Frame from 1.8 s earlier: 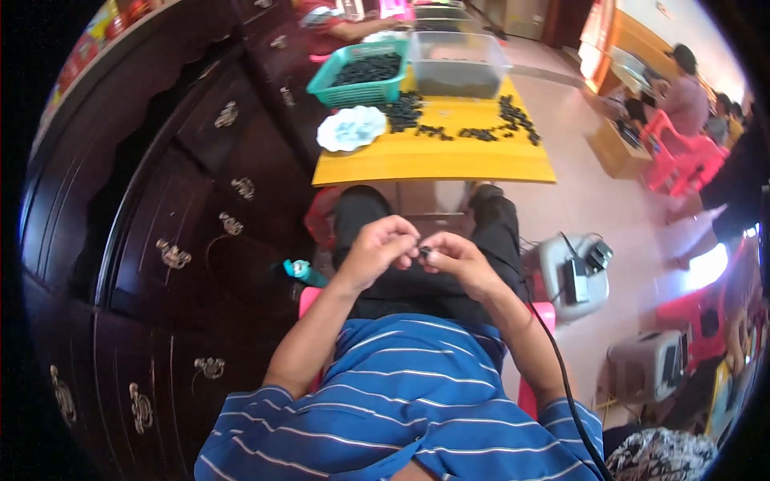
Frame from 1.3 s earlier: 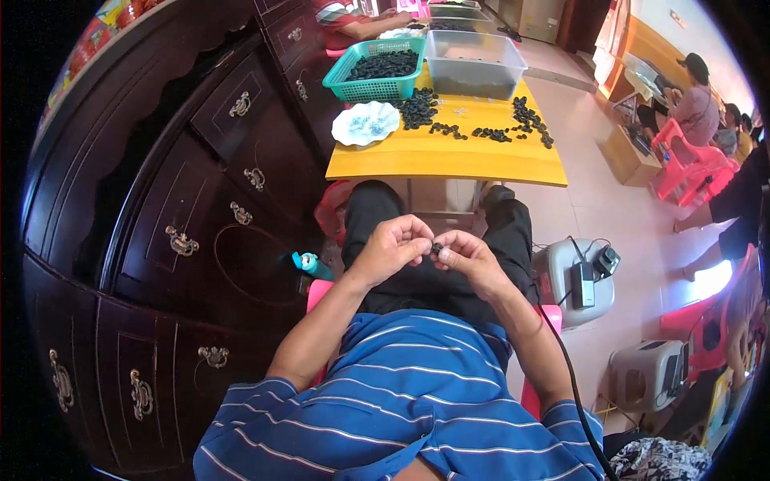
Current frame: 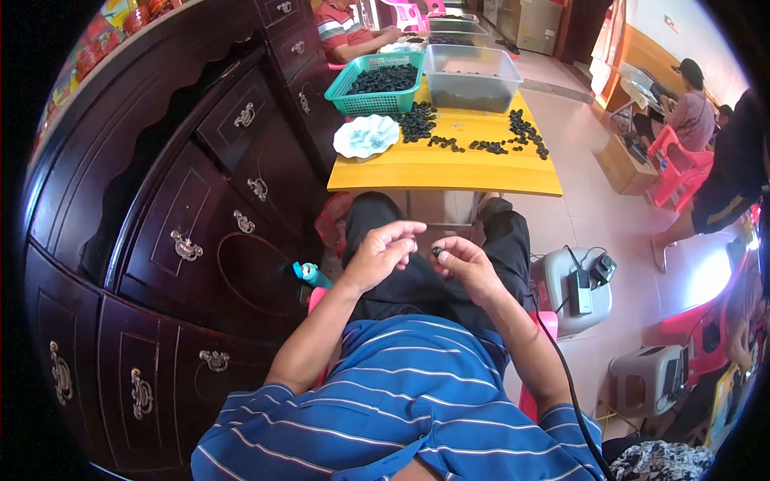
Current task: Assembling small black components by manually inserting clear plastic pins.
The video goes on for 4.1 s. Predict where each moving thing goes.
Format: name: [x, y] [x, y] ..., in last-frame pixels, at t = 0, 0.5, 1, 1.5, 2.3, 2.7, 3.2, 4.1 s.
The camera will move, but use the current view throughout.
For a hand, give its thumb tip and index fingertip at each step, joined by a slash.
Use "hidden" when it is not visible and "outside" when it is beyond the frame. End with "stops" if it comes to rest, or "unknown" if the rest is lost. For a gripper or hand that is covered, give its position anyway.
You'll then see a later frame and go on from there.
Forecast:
small black plastic component: [436, 251] [432, 258] [430, 260] [429, 260] [438, 248] [456, 240] [476, 230] [409, 162]
left hand: [412, 241]/[422, 239] [422, 254]/[424, 251] [423, 258]/[422, 257] [424, 260]/[425, 257] [436, 255]/[441, 236] [451, 245]/[457, 225] [475, 236]/[479, 218] [409, 166]/[415, 159]
right hand: [441, 255]/[436, 249] [438, 261]/[434, 253] [433, 264]/[434, 259] [432, 265]/[432, 259] [448, 249]/[442, 246] [460, 240]/[456, 238] [484, 234]/[475, 230] [457, 224]/[450, 224]

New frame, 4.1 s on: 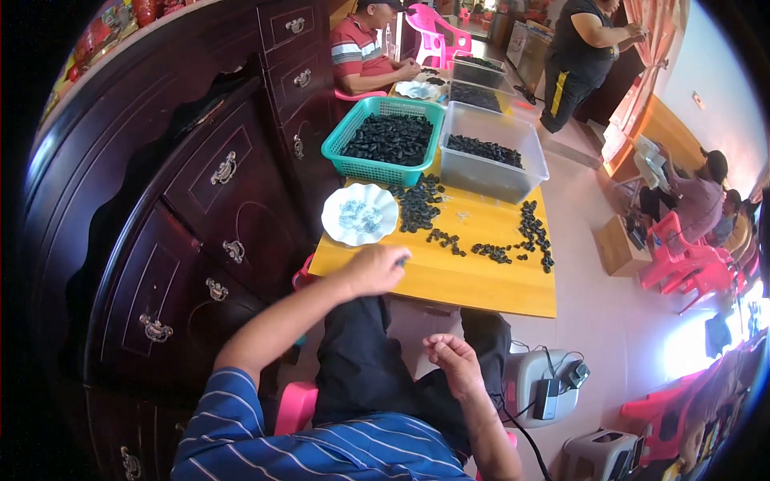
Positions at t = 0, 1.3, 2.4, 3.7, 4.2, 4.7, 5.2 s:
left hand: [400, 268]/[408, 257] [426, 290]/[440, 272] [427, 297]/[441, 279] [420, 253]/[425, 234] [423, 250]/[426, 237] [418, 243]/[421, 227] [426, 242]/[427, 237]
right hand: [440, 343]/[432, 340] [429, 354]/[420, 350] [432, 306]/[404, 294] [441, 293]/[422, 308] [408, 313]/[400, 319] [401, 331]/[399, 331] [438, 301]/[430, 300]

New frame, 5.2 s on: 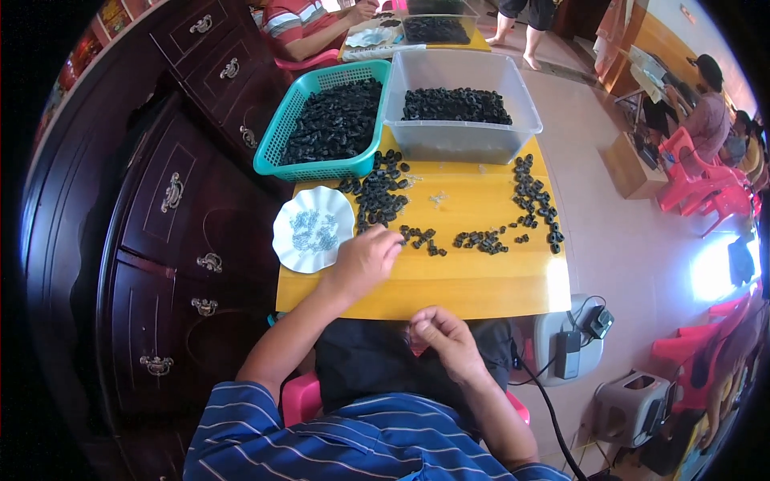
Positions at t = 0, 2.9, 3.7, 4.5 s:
small black plastic component: [401, 243] [421, 311] [451, 300] hidden
right hand: [420, 324]/[412, 322] [426, 311]/[422, 306] [465, 300]/[453, 293] [455, 304]/[443, 296]

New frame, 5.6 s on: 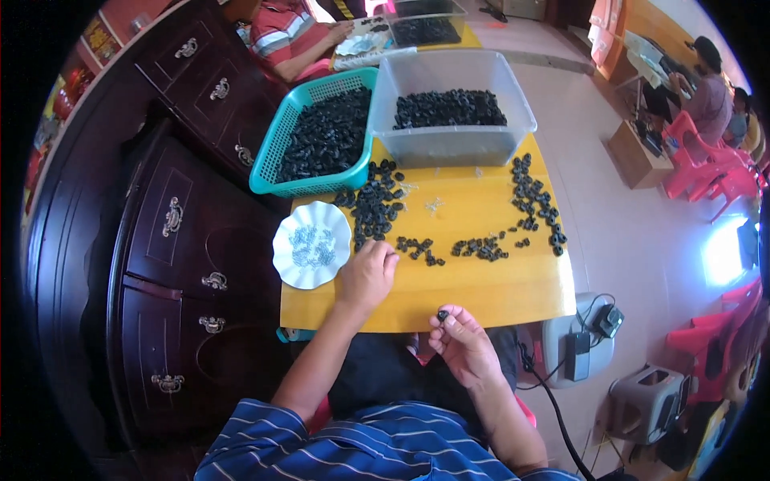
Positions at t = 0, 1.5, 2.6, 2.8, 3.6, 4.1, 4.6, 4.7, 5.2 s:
small black plastic component: [443, 315] [435, 320] [444, 312] [451, 307] [445, 315] [324, 175] hidden hidden hidden
tiny black plastic insert: hidden [425, 320] [442, 308] [451, 302] hidden hidden hidden hidden hidden
left hand: [393, 258]/[387, 254] [418, 319]/[421, 314] [437, 321]/[446, 298] [445, 326]/[451, 291] [444, 320]/[449, 303] [327, 189]/[325, 163] [395, 241]/[400, 227] [393, 238]/[399, 225] [400, 221]/[401, 207]

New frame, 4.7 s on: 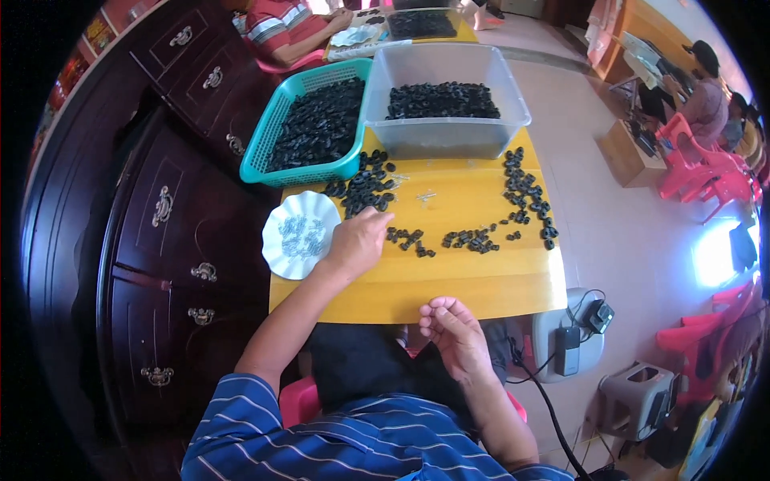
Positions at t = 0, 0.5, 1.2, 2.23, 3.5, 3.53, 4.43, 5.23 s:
left hand: [384, 230]/[389, 217] [391, 213]/[392, 199] [387, 207]/[387, 203] [404, 200]/[398, 199] [363, 298]/[360, 298] [363, 298]/[361, 298] [384, 344]/[389, 338] [399, 363]/[401, 361]
right hand: [442, 309]/[435, 304] [442, 308]/[434, 303] [440, 308]/[434, 303] [441, 308]/[435, 303] [378, 233]/[382, 226] [379, 233]/[386, 228] [410, 339]/[414, 334] [411, 351]/[410, 352]

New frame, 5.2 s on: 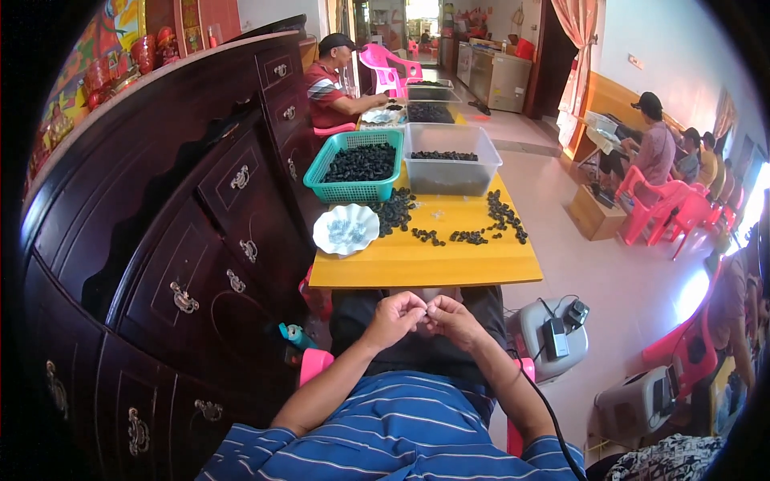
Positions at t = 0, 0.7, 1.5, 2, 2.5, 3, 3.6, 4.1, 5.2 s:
small black plastic component: hidden hidden hidden [449, 305] [452, 306] [449, 300] [440, 274] [445, 267] hidden
left hand: [423, 310]/[425, 310] [423, 314]/[423, 312] [456, 299]/[454, 292] [448, 242]/[449, 234] [453, 240]/[450, 239] [440, 253]/[445, 250] [436, 259]/[435, 255] [442, 264]/[442, 262] [440, 274]/[439, 275]
right hand: [431, 306]/[429, 309] [431, 311]/[428, 316] [460, 296]/[456, 299] [457, 301]/[449, 304] [459, 302]/[452, 305] [456, 297]/[450, 299] [446, 271]/[441, 274] [450, 268]/[444, 271] [446, 276]/[448, 281]

